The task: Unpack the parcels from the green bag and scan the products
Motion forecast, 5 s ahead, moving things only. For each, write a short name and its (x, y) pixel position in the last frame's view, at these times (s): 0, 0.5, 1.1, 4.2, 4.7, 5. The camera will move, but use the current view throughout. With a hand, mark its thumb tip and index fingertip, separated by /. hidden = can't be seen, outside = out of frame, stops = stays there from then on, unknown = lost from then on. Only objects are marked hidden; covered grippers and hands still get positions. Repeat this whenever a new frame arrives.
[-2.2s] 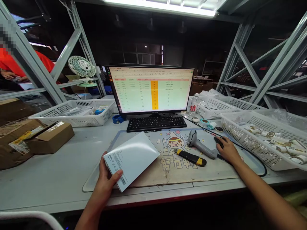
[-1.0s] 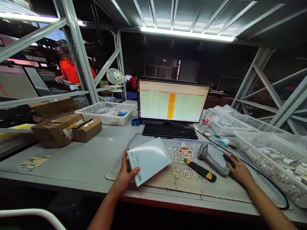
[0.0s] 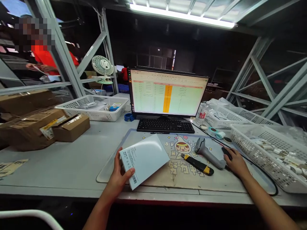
grey barcode scanner: (208, 153) (208, 153) (208, 153) (208, 153) (203, 149) (215, 148)
right hand: (225, 154)/(224, 148) (226, 155)/(225, 148) (226, 154)/(226, 148) (207, 156)/(213, 151) (203, 155)/(207, 150) (209, 158)/(206, 155)

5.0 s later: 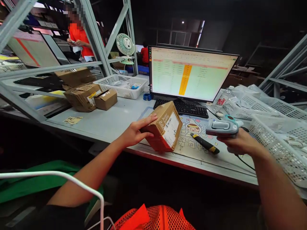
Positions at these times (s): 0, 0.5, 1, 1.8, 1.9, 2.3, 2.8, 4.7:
brown cardboard parcel with beauty logo: (162, 127) (157, 127) (148, 121) (150, 113) (149, 113) (148, 113) (139, 113) (152, 125)
grey barcode scanner: (223, 130) (211, 129) (207, 130) (209, 131) (208, 131) (209, 130) (210, 129) (215, 135)
black and yellow utility knife: (205, 143) (205, 143) (205, 143) (205, 143) (205, 143) (205, 143) (205, 143) (190, 124)
left hand: (154, 135)/(157, 117) (149, 133)/(157, 119) (148, 139)/(126, 118) (148, 133)/(142, 101) (145, 133)/(141, 100) (140, 129)/(134, 99) (128, 126)/(118, 102) (144, 140)/(140, 120)
right hand: (215, 137)/(213, 135) (207, 136)/(203, 131) (207, 136)/(209, 135) (208, 136)/(212, 135) (208, 136)/(212, 135) (209, 136)/(213, 134) (207, 134)/(214, 132) (188, 126)/(184, 120)

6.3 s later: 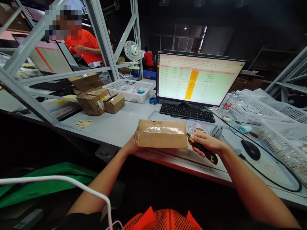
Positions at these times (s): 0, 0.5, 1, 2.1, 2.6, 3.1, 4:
brown cardboard parcel with beauty logo: (161, 135) (160, 129) (169, 132) (171, 135) (167, 133) (169, 134) (169, 137)
black and yellow utility knife: (203, 149) (206, 157) (206, 137) (181, 114) (208, 143) (206, 146) (206, 146)
left hand: (152, 145)/(149, 129) (166, 172)/(154, 148) (161, 139)/(155, 123) (160, 142)/(153, 122) (161, 136)/(155, 116) (170, 134)/(166, 127) (171, 117)/(168, 123)
right hand: (189, 137)/(192, 145) (195, 143)/(198, 142) (195, 127)/(191, 123) (159, 122)/(159, 123) (206, 141)/(203, 138) (172, 123)/(173, 118) (170, 111)/(173, 117)

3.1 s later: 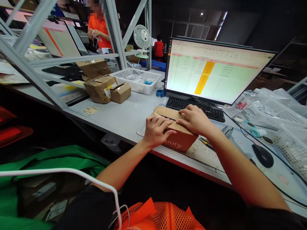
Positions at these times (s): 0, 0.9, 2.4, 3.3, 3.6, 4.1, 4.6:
light blue product box: hidden hidden hidden (172, 122) (173, 120) (179, 143) (181, 132)
grey barcode scanner: (229, 134) (229, 134) (229, 134) (229, 134) (229, 134) (228, 136) (240, 141)
left hand: (176, 130)/(172, 123) (179, 112)/(176, 118) unknown
right hand: (180, 118)/(181, 113) (178, 106)/(180, 112) unknown

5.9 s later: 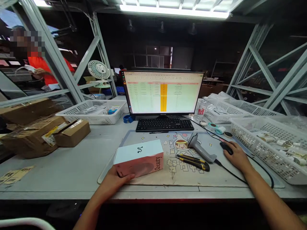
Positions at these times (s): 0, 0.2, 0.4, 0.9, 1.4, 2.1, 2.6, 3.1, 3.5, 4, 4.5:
light blue product box: (139, 160) (137, 160) (137, 161) (137, 160) (137, 160) (137, 160) (137, 159) (142, 159) (145, 159) (186, 186) hidden
black computer mouse: (226, 148) (227, 148) (228, 148) (228, 148) (228, 148) (228, 148) (228, 148) (226, 149) (229, 153) (236, 153) (236, 153)
left hand: (133, 173)/(128, 164) (133, 172)/(129, 166) (134, 172)/(131, 166) (133, 172)/(130, 167) (134, 172)/(129, 166) (133, 172)/(128, 167) (134, 171)/(129, 166) (133, 172)/(127, 161) (132, 172)/(129, 157) (155, 196)/(155, 174) outside/(167, 225)
right hand: (224, 149)/(223, 141) (225, 149)/(224, 142) (226, 149)/(225, 143) (227, 149)/(226, 143) (227, 149)/(226, 143) (227, 149)/(226, 143) (227, 149)/(226, 143) (224, 150)/(223, 144) (222, 144)/(225, 135) (242, 228)/(222, 180) unknown

